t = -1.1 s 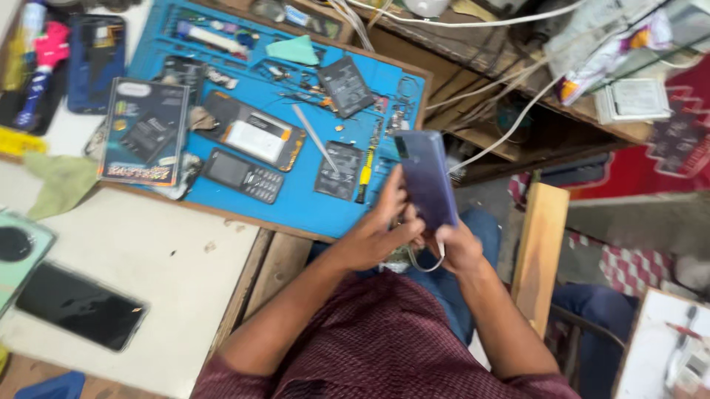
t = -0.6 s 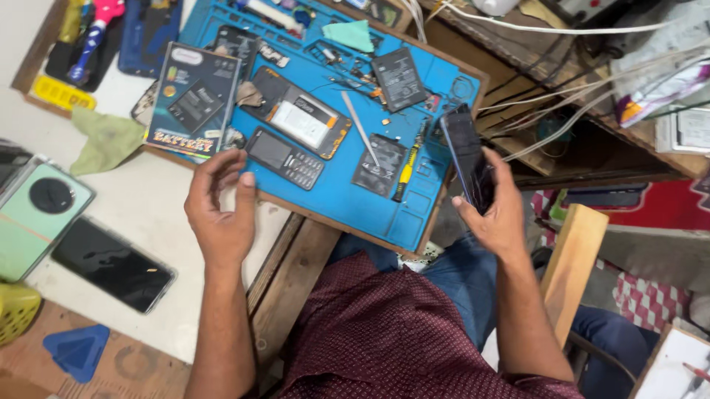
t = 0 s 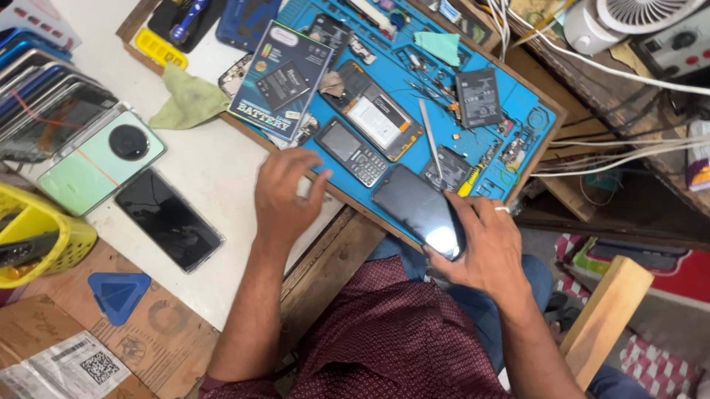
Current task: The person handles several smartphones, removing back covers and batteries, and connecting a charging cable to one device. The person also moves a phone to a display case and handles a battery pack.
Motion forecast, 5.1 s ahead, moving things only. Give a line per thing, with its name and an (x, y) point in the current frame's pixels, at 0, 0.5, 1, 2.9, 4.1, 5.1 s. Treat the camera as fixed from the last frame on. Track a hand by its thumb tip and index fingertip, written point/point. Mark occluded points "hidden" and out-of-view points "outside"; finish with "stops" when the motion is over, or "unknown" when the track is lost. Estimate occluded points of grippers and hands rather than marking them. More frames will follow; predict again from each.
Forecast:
battery retail package: (281, 81) (282, 72) (340, 145) hidden hidden hidden
black keypad phone: (352, 152) (352, 152) (352, 152) (352, 152) (352, 152) (338, 156)
left hand: (326, 172)/(316, 159) (306, 119)/(247, 55) (357, 191)/(318, 151) (344, 215)/(311, 182) (324, 212)/(313, 195) (329, 222)/(322, 205)
right hand: (430, 250)/(451, 192) (423, 245)/(461, 186) (411, 202)/(433, 134) outside (416, 91)/(412, 54) (351, 189)/(358, 157)

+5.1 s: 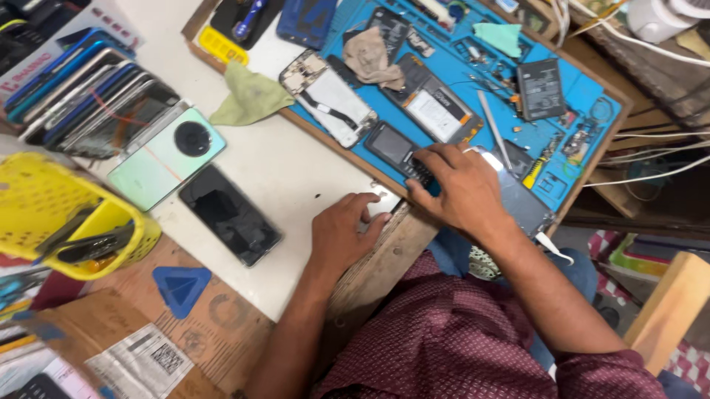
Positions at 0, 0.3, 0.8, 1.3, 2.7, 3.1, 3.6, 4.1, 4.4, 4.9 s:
beige rag: (372, 58) (372, 58) (362, 59) (375, 204) (377, 217) (385, 218) (384, 218) (375, 223) (375, 225) (367, 220)
phone frame with black flex cable: (327, 98) (327, 98) (327, 98) (319, 94) (307, 7) stops
black phone battery: (540, 89) (540, 89) (540, 89) (540, 89) (540, 89) (540, 89) (547, 94) (597, 112) (586, 117) (628, 153)
left hand: (385, 216)/(377, 200) (386, 219)/(379, 202) (378, 211)/(371, 194) (368, 209)/(371, 206) (378, 227)/(373, 218) (379, 226)/(374, 217) (376, 225)/(373, 215) (376, 224)/(361, 228) (378, 229)/(363, 229) (364, 229)/(357, 203)
right hand: (410, 185)/(418, 155) (404, 185)/(416, 154) (379, 82)/(375, 79) (317, 138)/(324, 72) (437, 97)/(454, 73) (422, 145)/(443, 84) (517, 120)/(556, 74) (621, 115)/(561, 92) (615, 118)/(557, 97) (590, 156)/(588, 127)

